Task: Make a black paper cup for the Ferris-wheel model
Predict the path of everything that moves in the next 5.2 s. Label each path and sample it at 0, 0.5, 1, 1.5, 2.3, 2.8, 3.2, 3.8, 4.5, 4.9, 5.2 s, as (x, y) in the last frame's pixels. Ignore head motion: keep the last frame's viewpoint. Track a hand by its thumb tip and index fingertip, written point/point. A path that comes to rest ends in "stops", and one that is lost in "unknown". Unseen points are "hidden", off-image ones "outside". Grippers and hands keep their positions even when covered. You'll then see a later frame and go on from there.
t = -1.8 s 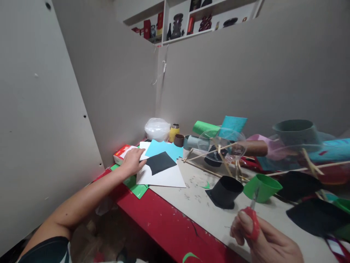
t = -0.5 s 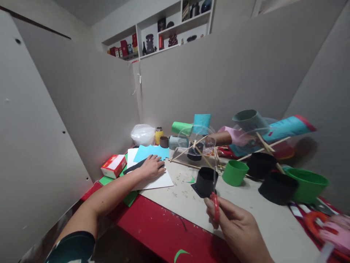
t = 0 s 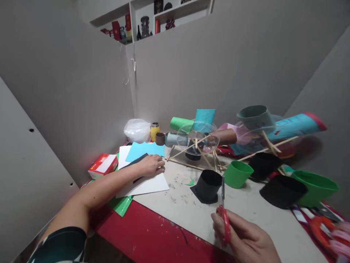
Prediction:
red-handled scissors: (224, 218) (226, 217) (253, 203) (284, 211) (263, 213) (265, 207) (250, 202) (254, 203) (254, 210) (248, 207) (250, 208)
black paper cup with base: (208, 186) (208, 186) (208, 186) (204, 183) (193, 187) (187, 190) stops
left hand: (164, 170)/(162, 168) (155, 168)/(152, 167) (198, 189)/(197, 164) (209, 186)/(203, 186) unknown
right hand: (211, 214)/(221, 236) (213, 212)/(222, 235) (243, 196)/(235, 210) (272, 200)/(254, 212) (244, 198)/(239, 214) (250, 198)/(243, 214) (236, 194)/(236, 210) (238, 194)/(240, 214) (238, 198)/(240, 215) (232, 198)/(236, 214) (232, 201)/(235, 219)

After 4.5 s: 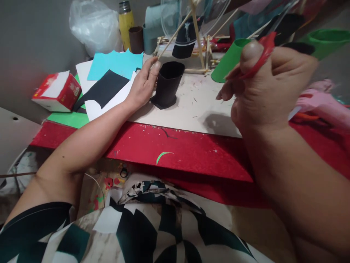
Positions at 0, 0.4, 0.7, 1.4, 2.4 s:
red-handled scissors: (264, 53) (252, 56) (259, 49) (241, 65) (244, 62)
left hand: (159, 64)/(162, 60) (158, 66)/(161, 62) (135, 37)/(137, 32) (194, 180)/(194, 140) (183, 163)/(170, 161)
right hand: (244, 43)/(231, 80) (232, 53)/(225, 82) (235, 49)/(225, 83) (225, 54)/(219, 90) (229, 53)/(224, 91)

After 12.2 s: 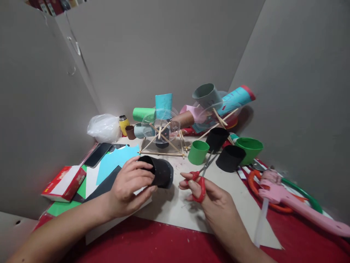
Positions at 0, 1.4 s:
red-handled scissors: (200, 183) (187, 192)
black paper cup with base: (157, 172) (163, 206)
left hand: (153, 185)/(156, 187) (145, 182)/(172, 195)
right hand: (186, 181)/(180, 177) (177, 193)/(167, 188)

